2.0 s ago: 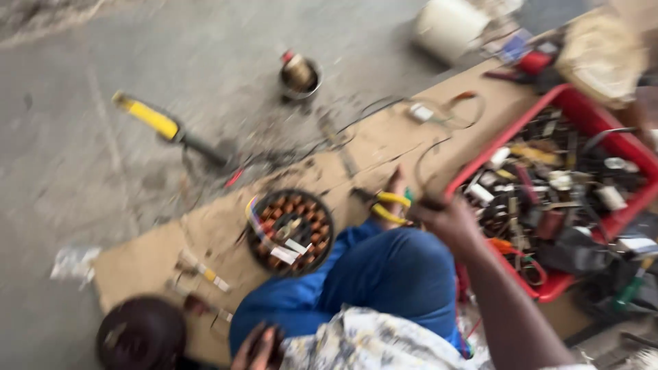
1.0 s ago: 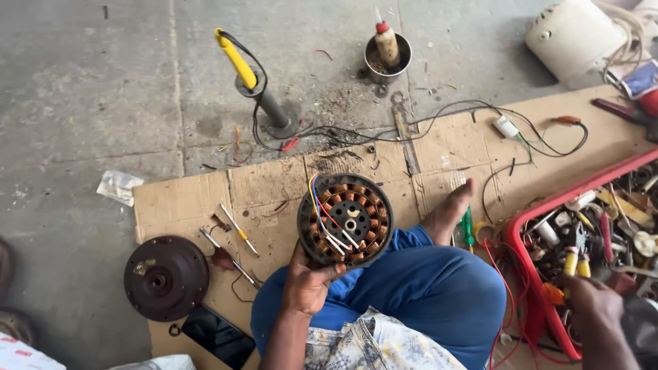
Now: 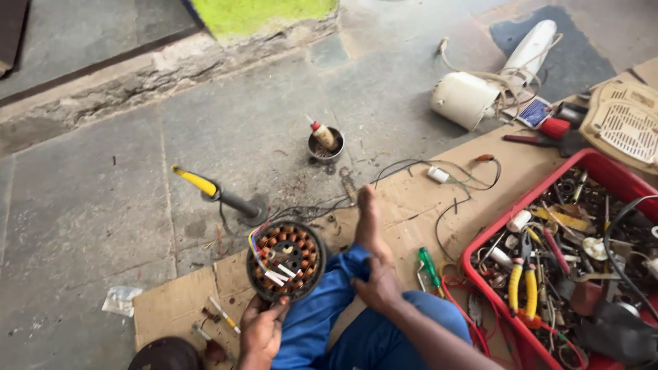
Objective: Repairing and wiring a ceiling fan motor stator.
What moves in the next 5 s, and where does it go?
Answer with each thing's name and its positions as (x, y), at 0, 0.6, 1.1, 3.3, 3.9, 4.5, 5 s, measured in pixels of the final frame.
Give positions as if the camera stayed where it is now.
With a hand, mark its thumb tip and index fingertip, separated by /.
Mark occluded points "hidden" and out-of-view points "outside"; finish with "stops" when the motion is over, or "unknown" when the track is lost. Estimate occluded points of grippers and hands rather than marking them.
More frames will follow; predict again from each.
ceiling fan stator with copper coils: (286, 260) (265, 253) (279, 241) (265, 259) (265, 259) (304, 245) (297, 259)
long red wire: (463, 303) (463, 303) outside hidden hidden hidden hidden
left hand: (284, 302)/(274, 285) (253, 302)/(248, 283) (270, 287)/(266, 268) (355, 212)/(368, 207) unknown
right hand: (355, 284)/(370, 261) (360, 282)/(361, 275) (498, 335)/(495, 329) (545, 310)/(539, 308) (454, 325)/(465, 311) (454, 321)/(458, 329) (462, 317)/(465, 330)

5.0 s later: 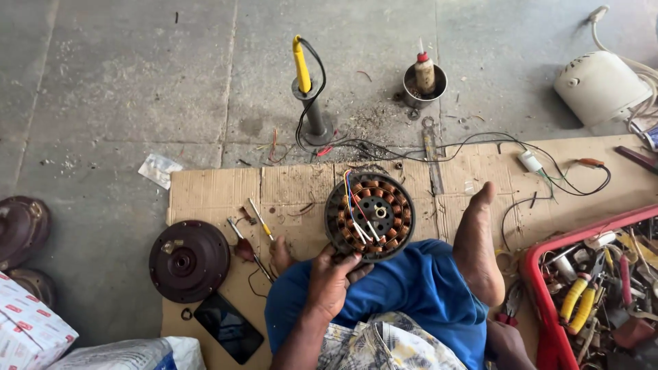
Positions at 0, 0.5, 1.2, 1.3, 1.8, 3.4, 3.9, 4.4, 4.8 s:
left hand: (357, 255)/(357, 239) (336, 184)/(319, 176) (359, 204)/(359, 189) (371, 221)/(369, 202) (392, 233)/(393, 221) unknown
right hand: (478, 318)/(476, 330) (484, 327)/(476, 325) (510, 265)/(499, 252) (458, 261)/(449, 246) (410, 227)/(404, 200) (415, 250)/(417, 249) (435, 252)/(431, 248) (410, 260)/(418, 254) (445, 227)/(440, 214)

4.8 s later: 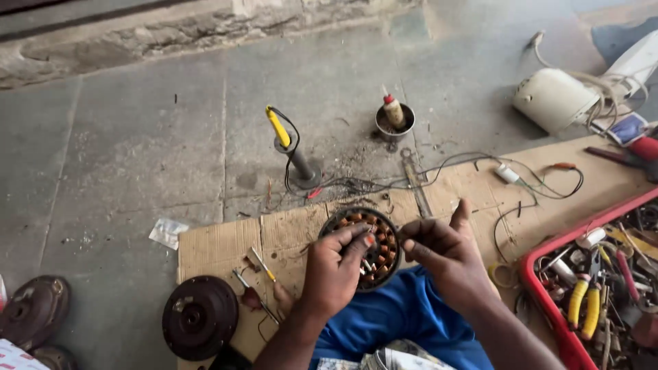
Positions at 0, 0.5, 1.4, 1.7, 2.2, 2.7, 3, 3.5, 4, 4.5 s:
left hand: (369, 238)/(371, 227) (373, 251)/(381, 245) (363, 250)/(363, 237) (355, 246)/(354, 239) (341, 246)/(343, 239) (351, 248)/(351, 244) (358, 251)/(352, 245) (346, 253)/(343, 241) (346, 249)/(341, 238) (345, 237)/(344, 226)
right hand: (408, 246)/(403, 235) (390, 253)/(382, 228) (351, 276)/(349, 231) (350, 268)/(346, 231) (355, 260)/(353, 255) (366, 263)/(368, 259) (379, 259)/(383, 252) (378, 250)/(387, 250) (374, 247)/(382, 246) (367, 249)/(369, 243)

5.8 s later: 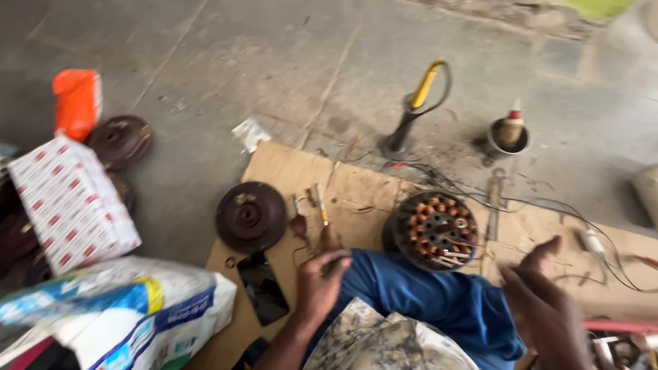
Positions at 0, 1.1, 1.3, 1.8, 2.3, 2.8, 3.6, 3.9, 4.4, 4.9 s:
ceiling fan stator with copper coils: (436, 230) (436, 230) (449, 243) (429, 232) (435, 227) stops
left hand: (344, 260)/(343, 250) (303, 287)/(304, 284) (339, 288)/(341, 283) unknown
right hand: (511, 276)/(508, 277) (528, 277)/(527, 264) (474, 252)/(478, 243) (449, 262)/(452, 260) (540, 327)/(532, 315) outside outside outside outside outside

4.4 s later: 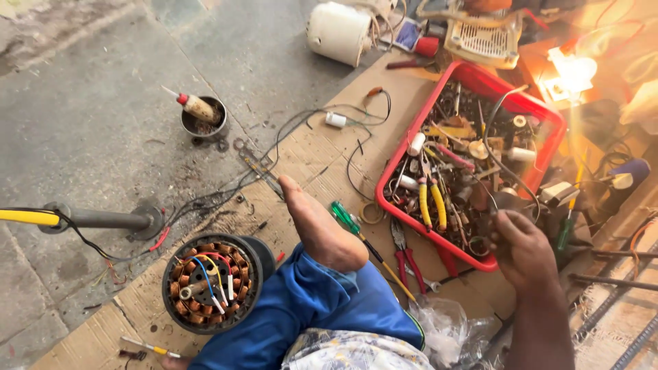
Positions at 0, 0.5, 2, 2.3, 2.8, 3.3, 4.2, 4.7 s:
length of thin grey wire: (490, 197) hidden outside outside hidden hidden hidden hidden
left hand: (284, 186)/(288, 175) (271, 196)/(272, 178) outside/(145, 354) outside outside outside outside outside
right hand: (503, 217)/(496, 215) (583, 216)/(562, 216) (429, 210)/(427, 214) (424, 209)/(424, 212) (336, 346)/(310, 333) outside/(276, 369) outside outside

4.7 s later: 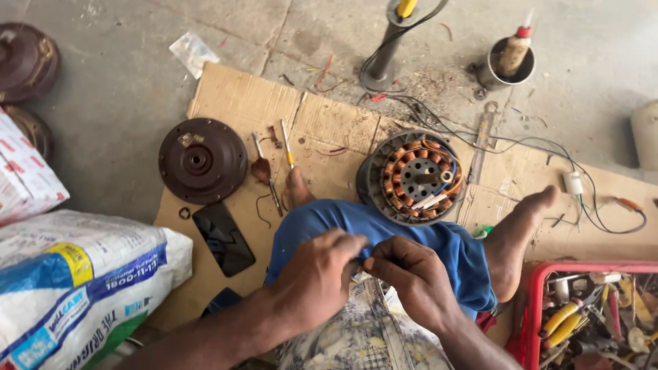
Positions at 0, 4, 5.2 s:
right hand: (369, 264)/(373, 265) (422, 281)/(419, 277) (490, 188)/(485, 172)

